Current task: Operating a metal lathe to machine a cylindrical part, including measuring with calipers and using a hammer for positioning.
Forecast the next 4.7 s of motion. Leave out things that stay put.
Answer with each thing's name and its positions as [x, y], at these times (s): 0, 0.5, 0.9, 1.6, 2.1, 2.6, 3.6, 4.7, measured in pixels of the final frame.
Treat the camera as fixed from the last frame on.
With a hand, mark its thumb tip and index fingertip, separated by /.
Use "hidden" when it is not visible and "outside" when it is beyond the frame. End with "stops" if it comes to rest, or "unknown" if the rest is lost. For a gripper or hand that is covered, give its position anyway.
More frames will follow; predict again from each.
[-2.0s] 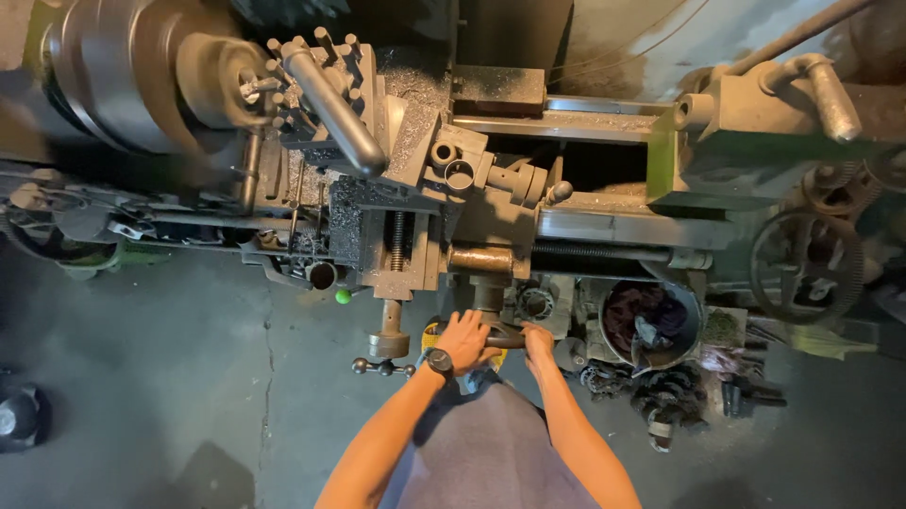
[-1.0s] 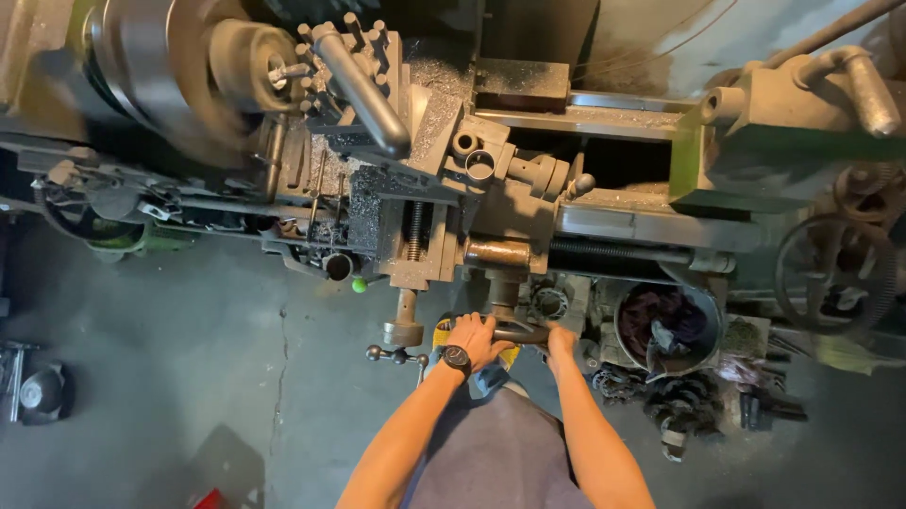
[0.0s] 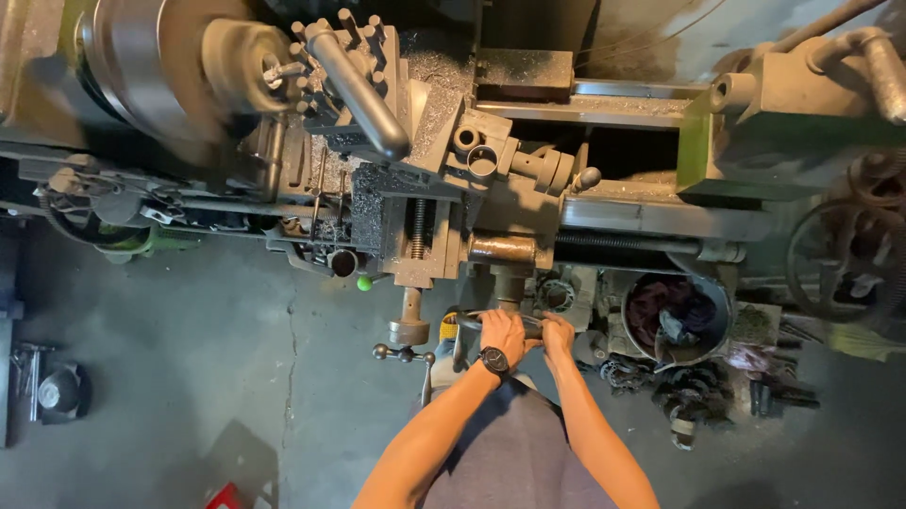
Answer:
carriage handwheel: [512, 324] [514, 327] [512, 327] [507, 326] [501, 330] [503, 335] [490, 337] [522, 314]
lathe carriage with tool post: [425, 163] [428, 164] [425, 160] [423, 162] [418, 167] [417, 169] [408, 172] [437, 159]
left hand: [536, 341]/[509, 323] [507, 338]/[486, 326] [517, 337]/[492, 324] [535, 342]/[507, 323] [500, 345]/[488, 322] [504, 346]/[480, 329] [519, 349]/[498, 333] [509, 324]/[507, 311]
right hand: [543, 322]/[542, 310] [546, 323]/[546, 314] [549, 315]/[547, 316] [536, 316]/[538, 312] [540, 319]/[537, 314] [542, 320]/[540, 319] [547, 347]/[540, 356] [544, 377]/[547, 367]

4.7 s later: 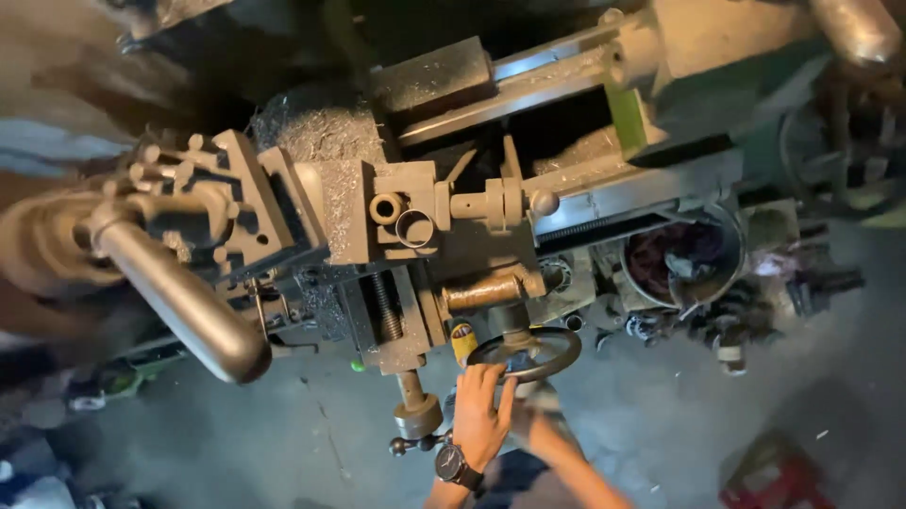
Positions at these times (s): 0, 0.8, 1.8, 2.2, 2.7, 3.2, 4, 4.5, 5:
thin steel sleeve ring: [415, 229] [415, 229] [415, 229] [415, 229] hidden hidden [222, 404] [136, 421] [141, 376]
carriage handwheel: [524, 355] [529, 362] [447, 392] stops
lathe carriage with tool post: [361, 240] [371, 238] [343, 225] stops
left hand: [510, 383]/[503, 369] [530, 398]/[522, 378] [273, 428]/[283, 425] [164, 325]/[171, 317] [245, 386]/[287, 405] [291, 391]/[320, 395] [111, 465]/[131, 450] outside outside
right hand: [576, 385]/[576, 371] [548, 393]/[543, 391] [594, 366]/[592, 364] [179, 501]/[178, 490] [383, 335]/[392, 323] [434, 216]/[458, 176] [252, 410]/[249, 364] [178, 417]/[186, 370] [175, 381]/[180, 341]

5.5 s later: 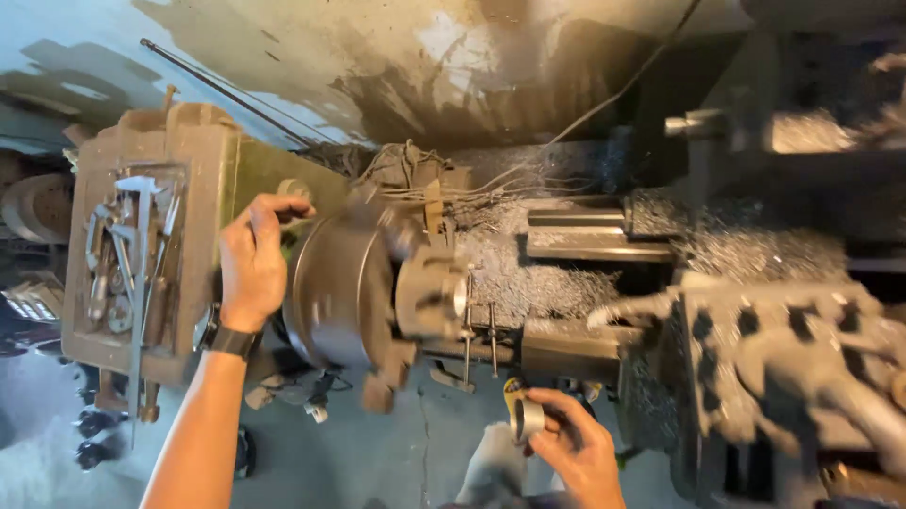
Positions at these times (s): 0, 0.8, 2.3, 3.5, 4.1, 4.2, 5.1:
thin steel sleeve ring: [528, 420] hidden [466, 271] hidden [471, 307] stops
thick brass bushing: [900, 372] [900, 372] [900, 372] [900, 372] [850, 498] [681, 503] [516, 300]
left hand: [263, 202]/[303, 208] [343, 222]/[342, 189] [364, 247]/[353, 219] [361, 231]/[352, 227] [378, 223]/[367, 212] [380, 223]/[369, 214] [396, 230]/[378, 218]

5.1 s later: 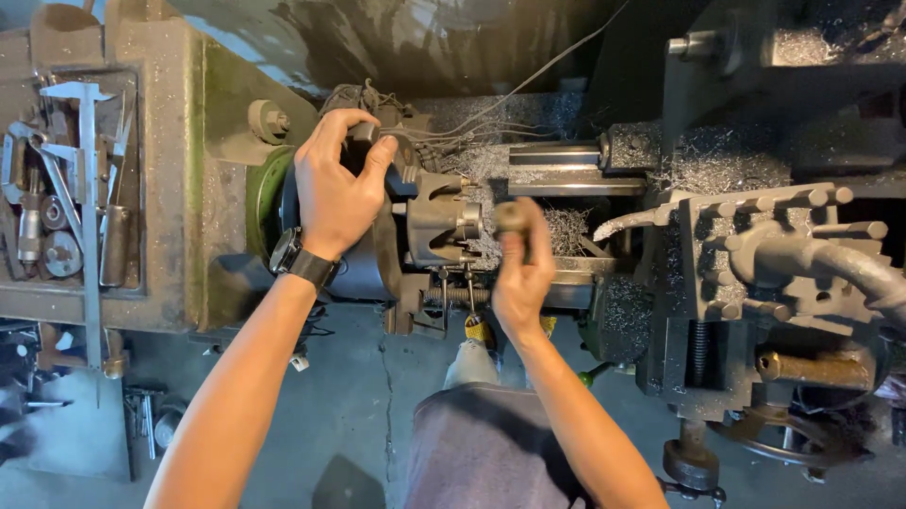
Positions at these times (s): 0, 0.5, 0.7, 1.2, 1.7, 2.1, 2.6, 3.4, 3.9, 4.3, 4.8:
thick brass bushing: [511, 218] [492, 216] [505, 199] [502, 220] [502, 234] [537, 223] [542, 194] [502, 240] [816, 376] [880, 345] outside
carriage handwheel: [790, 436] [790, 436] [790, 436] [790, 436] [790, 436] [790, 436] [790, 436] [790, 436] [746, 421] [728, 415] [713, 410]
lathe carriage with tool post: [750, 290] [750, 290] [750, 290] [750, 290] [750, 290] [750, 290] [750, 290] [750, 290] [750, 290] [750, 290] [549, 227]
left hand: [389, 141]/[369, 127] [387, 141]/[368, 127] [389, 141]/[370, 128] [387, 143]/[369, 132] [385, 139]/[369, 128] [386, 140]/[370, 129] [385, 142]/[368, 131] [383, 133]/[367, 125] [392, 105]/[380, 98] [411, 272]/[406, 245] [659, 496]/[659, 470]
right hand: [508, 230]/[521, 200] [507, 224]/[518, 193] [516, 207]/[525, 179] [521, 226]/[527, 204] [524, 244]/[531, 219] [516, 236]/[522, 210] [520, 205]/[525, 177] [514, 248]/[521, 224] [751, 344]/[782, 345] [858, 323]/outside [683, 421]/[701, 416]

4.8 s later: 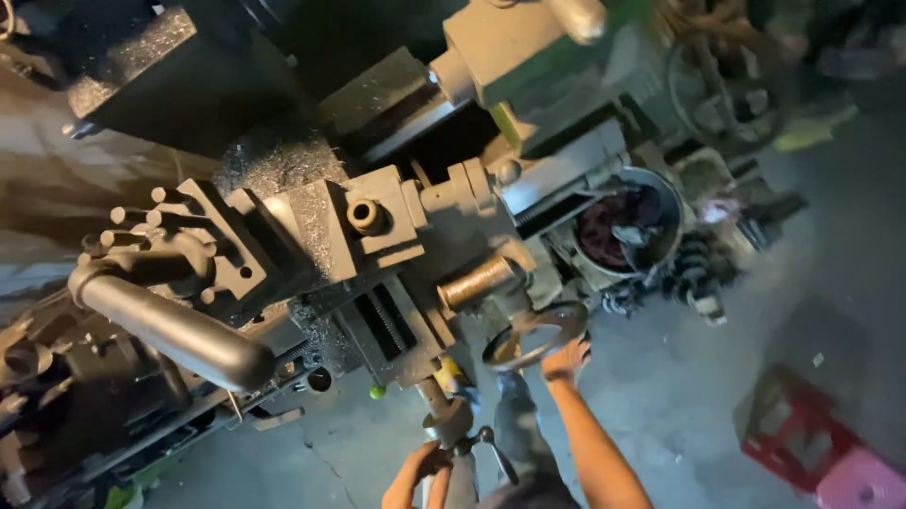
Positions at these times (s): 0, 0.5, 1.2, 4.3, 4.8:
carriage handwheel: [535, 336] [551, 319] [608, 342] hidden hidden
lathe carriage with tool post: [333, 254] [351, 240] [419, 214] [448, 261] [448, 261]
left hand: [445, 463]/[436, 440] [450, 429]/[444, 409] [541, 419]/[542, 396] outside outside
right hand: [539, 354]/[556, 340] [588, 348]/[590, 356] [576, 369]/[585, 360] unknown

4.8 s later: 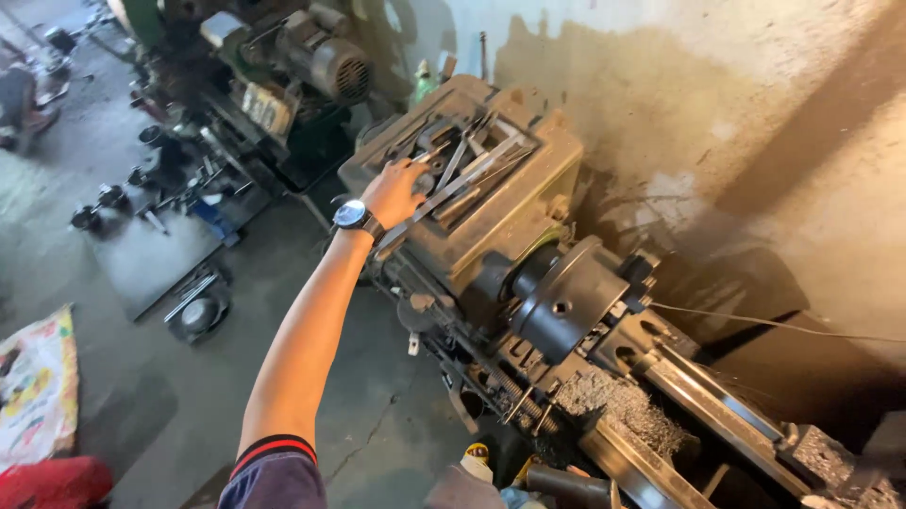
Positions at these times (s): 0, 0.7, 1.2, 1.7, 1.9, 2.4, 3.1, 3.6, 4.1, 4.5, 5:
steel hammer: hidden [571, 477] [612, 484] [659, 454] [670, 429] [653, 407] [670, 440] [691, 440] [672, 409] [709, 447] [668, 409]
round steel disc: [422, 182] [444, 148] [726, 381] [737, 405] [746, 411] [737, 404] [745, 411] [749, 412] [748, 409] stops
left hand: [420, 199]/[426, 168] [443, 180]/[446, 143] [647, 386]/[709, 369] [654, 386]/[714, 370] [656, 393]/[711, 370] [652, 398]/[691, 377] [660, 400]/[692, 378] stops

